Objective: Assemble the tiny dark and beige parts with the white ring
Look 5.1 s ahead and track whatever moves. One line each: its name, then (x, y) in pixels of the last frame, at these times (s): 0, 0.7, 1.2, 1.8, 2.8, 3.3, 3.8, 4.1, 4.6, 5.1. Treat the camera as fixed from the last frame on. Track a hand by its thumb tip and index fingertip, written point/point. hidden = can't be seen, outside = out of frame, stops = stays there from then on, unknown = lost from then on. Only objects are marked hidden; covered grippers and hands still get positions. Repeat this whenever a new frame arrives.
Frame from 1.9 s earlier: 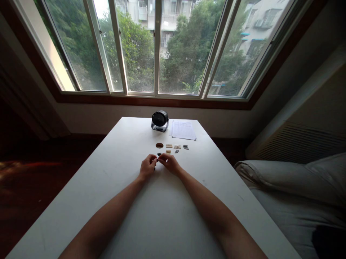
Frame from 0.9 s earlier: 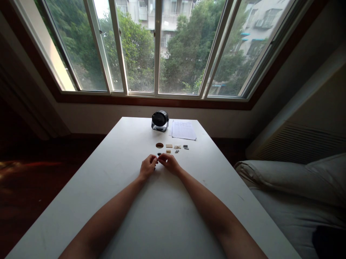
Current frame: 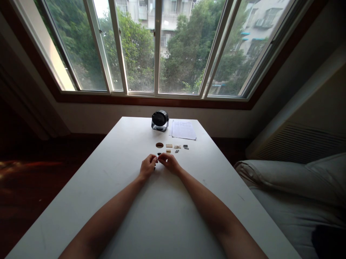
small dark part assembly: (157, 160) (157, 160) hidden hidden (166, 173) stops
tiny beige part: (168, 152) (168, 152) (168, 152) (168, 152) (168, 152) (167, 154) (165, 154) (157, 159) stops
left hand: (156, 158)/(158, 160) (158, 159)/(157, 158) (158, 162)/(159, 161) (158, 165)/(158, 164) (160, 167)/(162, 167) (159, 167)/(161, 167) (158, 163)/(160, 164) (154, 157)/(154, 156) (154, 158)/(155, 157) (157, 160)/(157, 157)
right hand: (159, 160)/(158, 160) (160, 159)/(159, 159) (168, 152)/(168, 152) (181, 151)/(182, 152) (170, 154)/(169, 154) (170, 154)/(169, 154) (167, 155)/(166, 155) (160, 160)/(159, 160) (157, 162)/(157, 162) (160, 159)/(160, 161)

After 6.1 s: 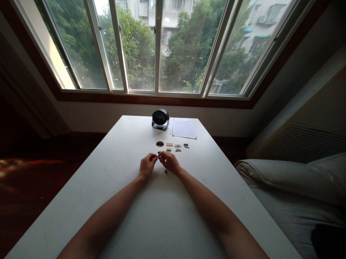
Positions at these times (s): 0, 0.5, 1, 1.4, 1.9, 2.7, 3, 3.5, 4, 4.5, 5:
tiny beige part: (157, 157) (157, 157) (158, 157) (159, 158) (159, 157) (158, 156) (158, 156) (164, 155) (169, 153) stops
left hand: (158, 157)/(158, 157) (155, 157)/(158, 157) (157, 159)/(159, 157) (158, 159)/(159, 158) (159, 160)/(160, 158) (158, 158)/(158, 157) (157, 158)/(158, 159) (162, 166)/(164, 165) (163, 167)/(164, 167) (163, 167)/(163, 167) (165, 173)/(167, 169)
right hand: (160, 158)/(159, 157) (160, 159)/(159, 158) (161, 157)/(162, 160) (161, 157)/(162, 160) (160, 157)/(162, 161) (160, 158)/(159, 157) (161, 157)/(160, 157) (166, 153)/(167, 156) (172, 151)/(172, 154) (171, 152)/(172, 154) (180, 149)/(181, 151)

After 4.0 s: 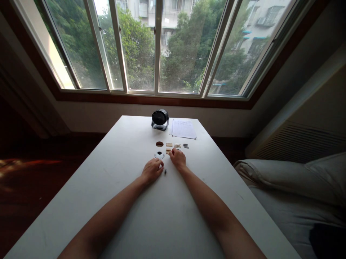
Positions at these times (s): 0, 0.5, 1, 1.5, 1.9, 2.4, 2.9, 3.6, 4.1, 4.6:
small dark part assembly: (165, 171) (165, 171) (165, 170) (162, 164) (159, 159) (158, 158) (158, 158) (158, 157) (156, 158) hidden
left hand: (162, 168)/(164, 167) (163, 167)/(163, 167) (165, 173)/(167, 169) (162, 167)/(164, 164) (158, 159)/(159, 157) (158, 157)/(158, 157) (158, 159)/(159, 157) (157, 158)/(158, 157) (156, 156)/(157, 160) (157, 158)/(158, 162)
right hand: (171, 151)/(172, 154) (171, 152)/(172, 154) (180, 149)/(181, 151) (179, 151)/(180, 151) (166, 155)/(164, 156) (160, 159)/(158, 157) (160, 158)/(161, 160) (161, 158)/(159, 157) (159, 159)/(158, 158) (169, 152)/(169, 152)

